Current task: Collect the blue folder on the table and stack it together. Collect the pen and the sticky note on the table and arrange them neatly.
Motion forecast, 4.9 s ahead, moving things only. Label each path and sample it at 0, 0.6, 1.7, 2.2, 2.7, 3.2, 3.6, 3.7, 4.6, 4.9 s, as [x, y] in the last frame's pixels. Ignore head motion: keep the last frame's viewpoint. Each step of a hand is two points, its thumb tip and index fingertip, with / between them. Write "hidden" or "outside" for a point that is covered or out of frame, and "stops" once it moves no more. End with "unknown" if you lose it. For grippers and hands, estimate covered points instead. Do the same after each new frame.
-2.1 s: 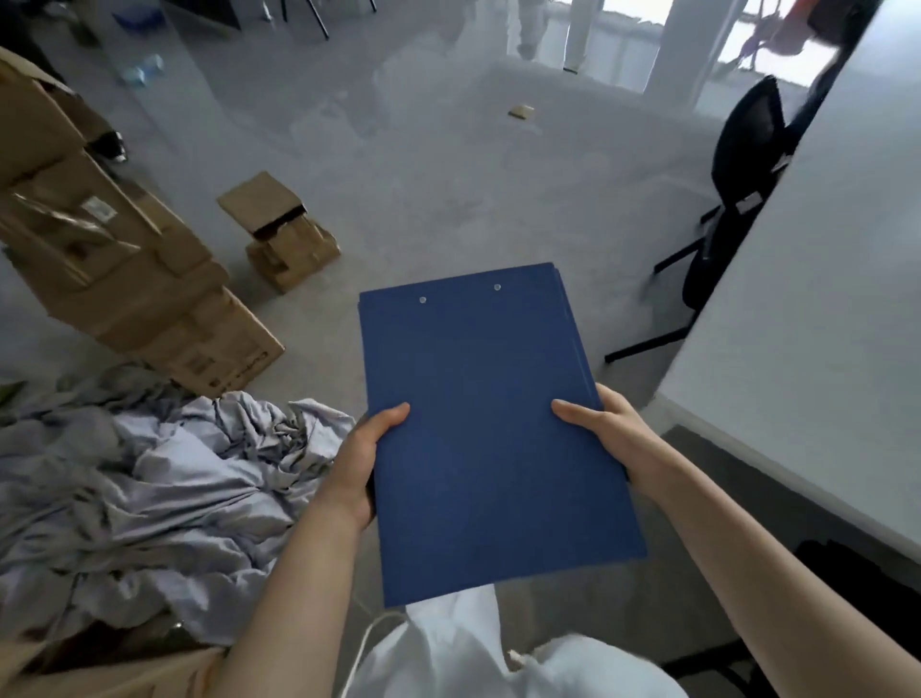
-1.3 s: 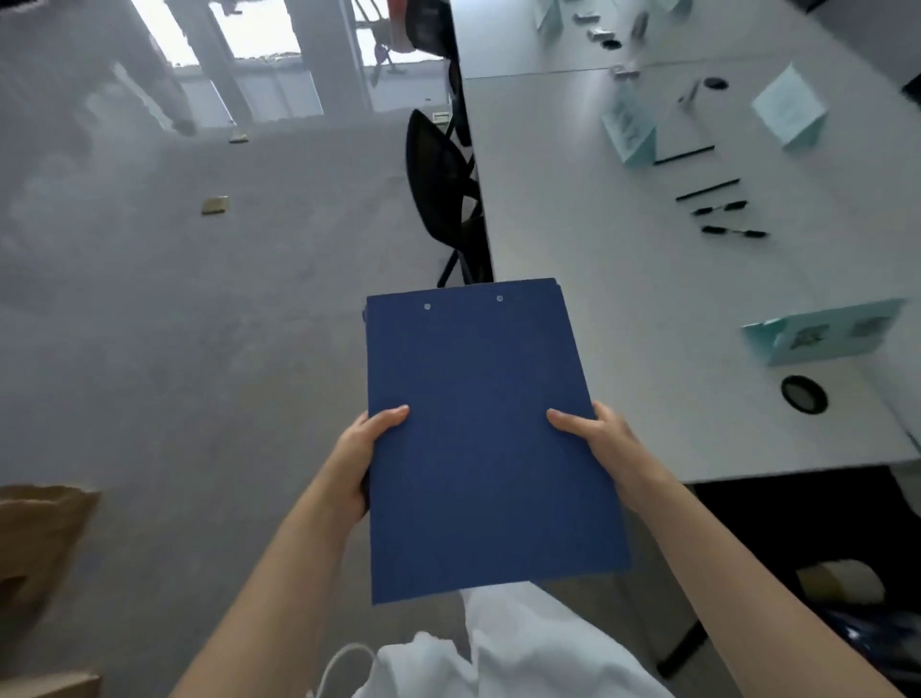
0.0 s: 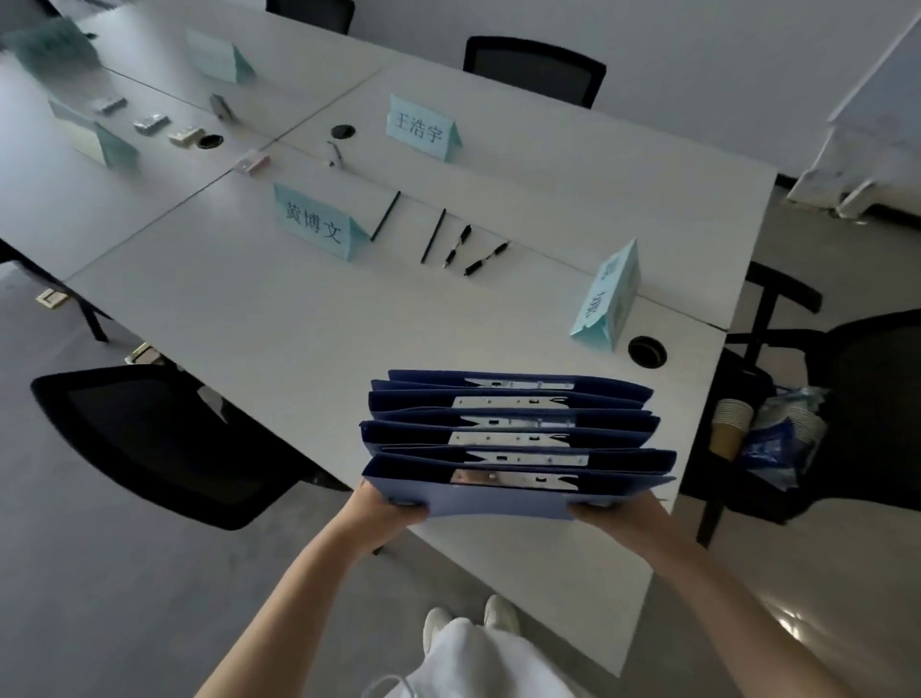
stack of blue folders: [515, 449] [488, 450] [523, 491] [524, 490] [546, 488] [569, 481] [569, 481] [569, 481] hidden hidden
black click pen: [458, 246] [458, 246] [458, 246] [458, 246] [458, 246] [458, 246] [458, 246] [458, 246] [441, 216] [390, 196]
black click pen: [486, 258] [486, 258] [486, 258] [486, 258] [486, 258] [486, 258] [486, 258] [486, 258] [490, 259] [465, 236]
left hand: [420, 508]/[427, 474] [419, 495]/[403, 449] [491, 463]/[483, 452] [500, 460]/[477, 447] [430, 418]/[432, 409] [333, 339]/[345, 334] [391, 266]/[400, 265] [410, 246]/[418, 247] [439, 221]/[436, 220] [393, 202]/[387, 204]
right hand: [574, 509]/[575, 483] [549, 494]/[558, 456] [587, 502]/[593, 511] [581, 510]/[587, 512] [595, 455]/[629, 445] [457, 360]/[473, 350] [475, 273]/[476, 274] [484, 260]/[479, 261] [489, 243]/[497, 251] [458, 220]/[461, 228]

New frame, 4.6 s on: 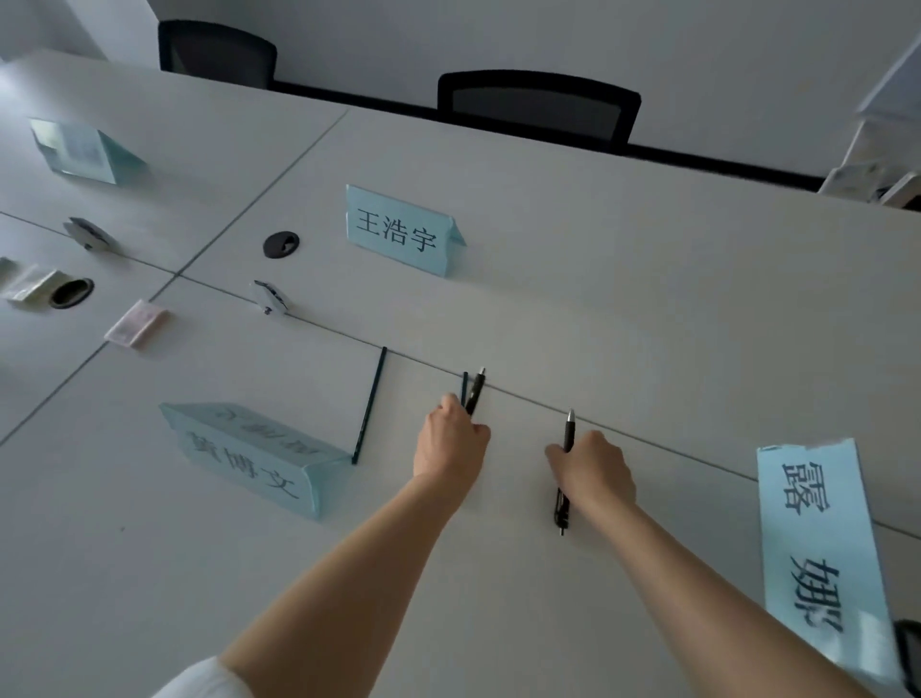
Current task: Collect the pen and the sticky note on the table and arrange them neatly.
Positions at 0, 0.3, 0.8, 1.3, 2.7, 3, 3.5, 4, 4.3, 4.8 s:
black click pen: [469, 410] [371, 374] [372, 381] [314, 472] outside outside outside outside outside [19, 278]
black click pen: [566, 472] [512, 427] [475, 420] [471, 527] outside outside outside outside [44, 320] [152, 321]
dark pencil: [370, 404] [372, 396] [376, 381] [321, 495] outside outside outside outside outside [10, 281]
dark pencil: [462, 403] [462, 403] [458, 442] [458, 540] outside outside outside outside [26, 330] [145, 317]
left hand: [469, 425]/[462, 421] [379, 388]/[368, 386] [381, 388]/[372, 392] [323, 469]/[329, 485] outside outside outside outside outside [45, 283]/[18, 271]
right hand: [562, 451]/[577, 460] [499, 411]/[502, 414] [460, 418]/[468, 426] [453, 512]/[448, 524] outside outside outside outside [15, 314]/[32, 323] [116, 318]/[163, 321]

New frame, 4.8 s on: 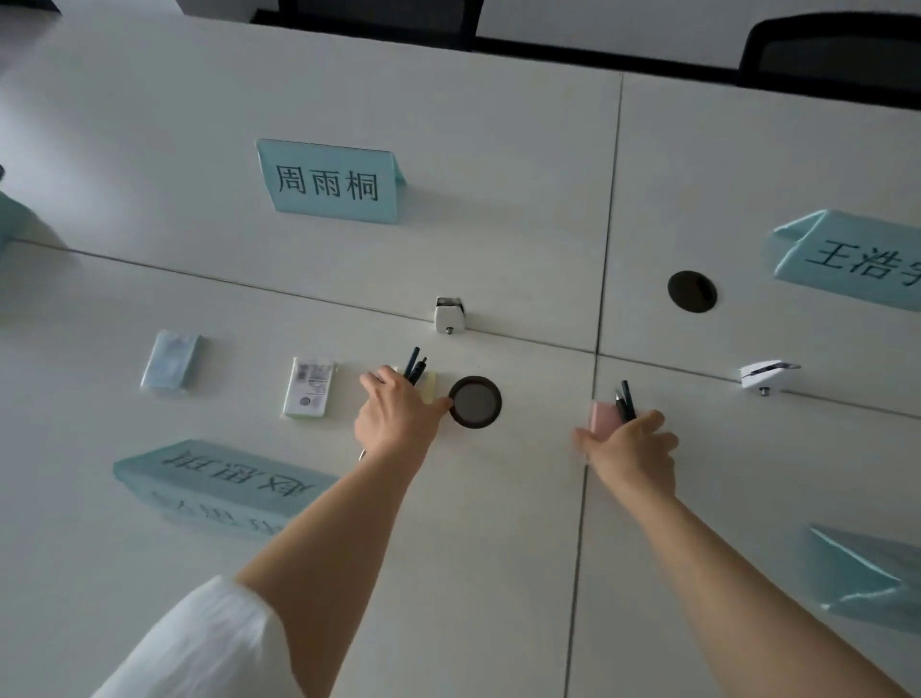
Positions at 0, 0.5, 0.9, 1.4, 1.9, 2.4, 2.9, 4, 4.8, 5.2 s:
black click pen: [401, 394] [277, 348] [100, 356] [129, 341] [118, 349] [95, 572] outside hidden outside outside
black click pen: [630, 429] [476, 382] [330, 382] [313, 367] [332, 380] [376, 507] outside hidden outside outside
dark pencil: [391, 400] [271, 345] [91, 354] [122, 339] [110, 347] [103, 607] outside hidden outside outside
dark pencil: [636, 429] [493, 383] [357, 404] [338, 372] [360, 384] [408, 517] outside hidden outside outside
yellow sticky note pad: [420, 389] [323, 346] [155, 358] [181, 347] [170, 348] [208, 466] outside hidden outside outside
pink sticky note pad: [607, 425] [464, 384] [321, 386] [310, 376] [330, 387] [363, 476] outside hidden outside outside
light blue sticky note pad: [171, 360] [171, 360] [171, 360] [177, 356] [170, 353] [212, 470] outside hidden outside outside
whitish sticky note pad: [308, 389] [308, 389] [308, 389] [298, 384] [315, 387] [338, 483] outside hidden outside outside
left hand: [450, 397]/[388, 383] [334, 353]/[306, 356] [166, 363]/[119, 359] [191, 343]/[149, 341] [177, 359]/[129, 358] [214, 492]/[182, 491] outside unknown
right hand: [577, 432]/[644, 427] [438, 392]/[493, 390] [291, 391]/[352, 383] [287, 386]/[344, 366] [302, 409]/[363, 385] [316, 515]/[396, 474] outside unknown

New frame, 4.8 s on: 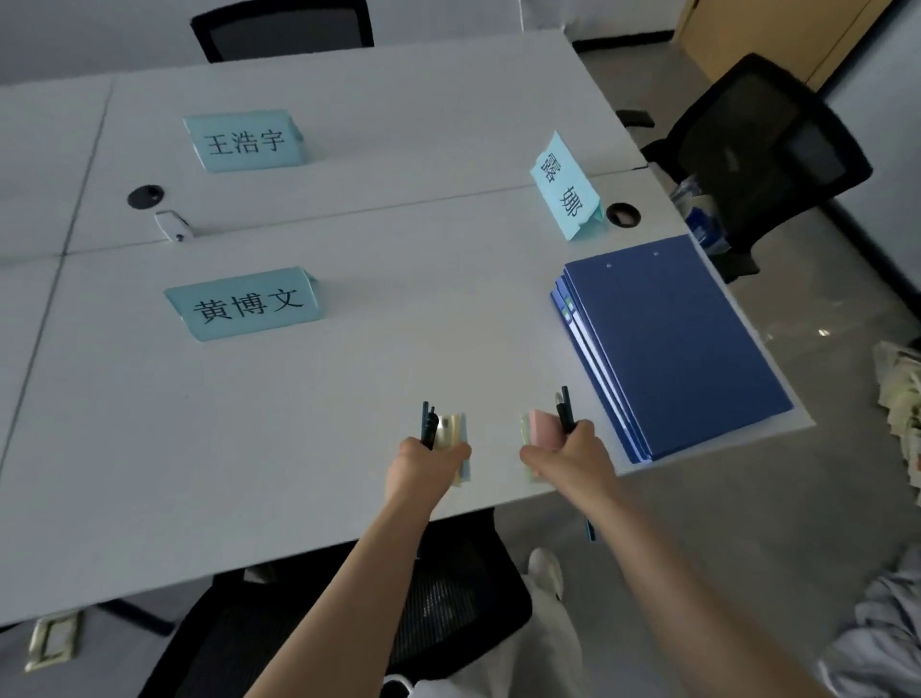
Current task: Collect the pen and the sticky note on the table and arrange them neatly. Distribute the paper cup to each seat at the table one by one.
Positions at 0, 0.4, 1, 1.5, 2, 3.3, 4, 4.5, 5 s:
black click pen: [426, 449] [462, 424] [471, 420] [517, 413] [570, 400] [590, 404] stops
black click pen: [568, 432] [558, 396] [555, 393] [593, 405] [582, 394] [592, 392] stops
dark pencil: [422, 468] [458, 434] [469, 433] [519, 421] [564, 405] [569, 399] stops
dark pencil: [578, 463] [571, 413] [563, 401] [595, 412] [590, 404] hidden hidden hidden hidden
yellow sticky note pad: [450, 442] [480, 420] [489, 414] [484, 422] stops
pink sticky note pad: [545, 436] [541, 406] stops
light blue sticky note pad: [463, 446] [491, 418] [506, 412] [509, 412] [511, 413] hidden hidden hidden hidden
whitish sticky note pad: [528, 439] [529, 405] [524, 405] hidden hidden hidden hidden hidden hidden
left hand: [461, 446]/[437, 456] [498, 424]/[461, 436] [510, 409]/[469, 428] [521, 402]/[527, 401] [569, 393]/[570, 394] [839, 293]/[830, 286] [736, 205]/[711, 205] [678, 240]/[648, 244] [675, 244]/[639, 231]
right hand: [523, 451]/[559, 437] [528, 420]/[557, 402] [516, 409]/[556, 397] [583, 388]/[577, 399] [585, 352]/[569, 388] [914, 266]/[894, 269] [757, 172]/[748, 174] [669, 197]/[658, 199] [665, 216]/[669, 222]

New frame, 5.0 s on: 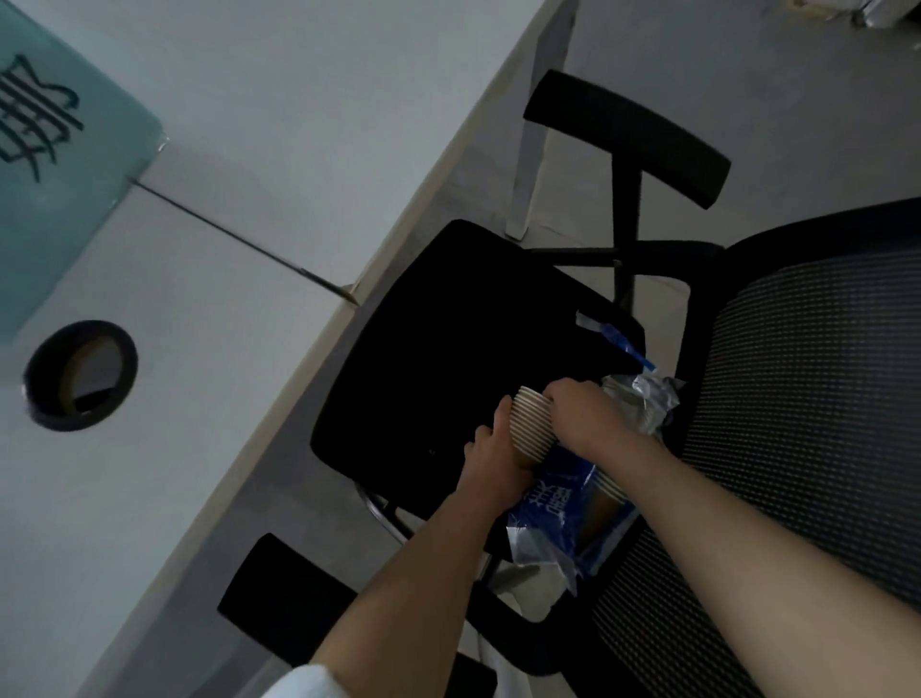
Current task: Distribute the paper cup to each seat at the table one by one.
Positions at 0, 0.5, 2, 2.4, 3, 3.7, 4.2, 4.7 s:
stack of brown paper cups: [524, 435] [495, 481] hidden hidden hidden hidden hidden hidden
left hand: [534, 471]/[501, 390] [513, 577]/[483, 381] unknown
right hand: [564, 407]/[555, 425] [537, 444]/[523, 420] [44, 372]/[72, 328] unknown

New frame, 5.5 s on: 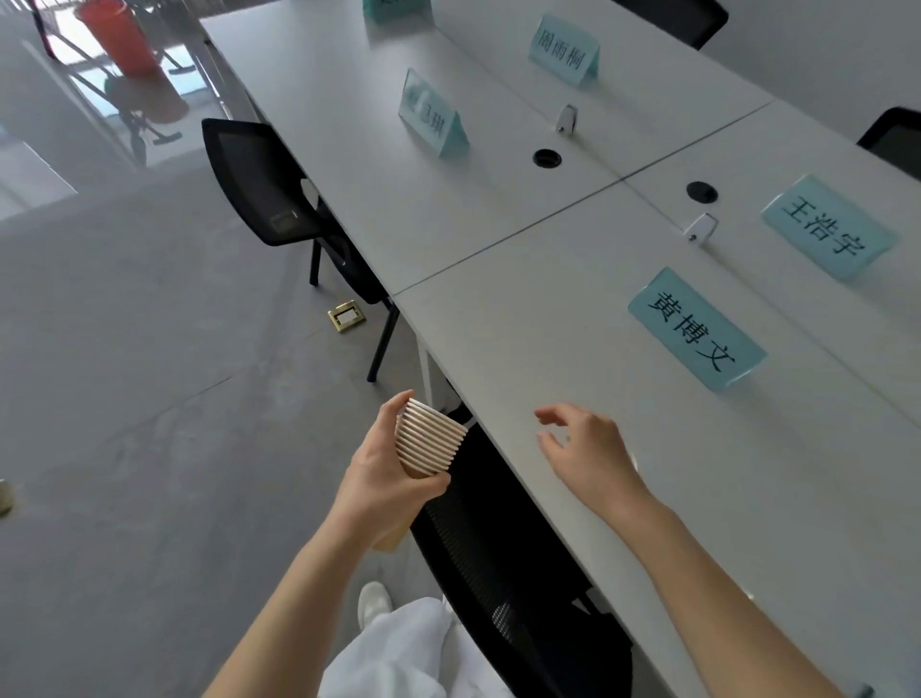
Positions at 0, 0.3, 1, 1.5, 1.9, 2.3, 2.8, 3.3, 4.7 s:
stack of brown paper cups: [420, 458] [344, 408] [195, 267] [228, 144] [233, 121] [230, 112] [175, 95] [55, 55] outside
brown paper cup: hidden hidden [233, 252] [297, 127] [367, 145] [368, 147] [370, 150] [370, 150] hidden
left hand: [445, 478]/[415, 393] [364, 438]/[350, 349] [202, 292]/[212, 235] [240, 159]/[231, 115] [251, 130]/[234, 93] [247, 121]/[230, 84] [188, 107]/[178, 73] [61, 67]/[63, 34] outside
right hand: [546, 429]/[537, 413] [370, 381]/[358, 368] [221, 253]/[224, 239] [302, 107]/[305, 105] [364, 135]/[361, 138] [335, 121]/[343, 122] [187, 71]/[176, 72] [67, 43]/[63, 39] outside

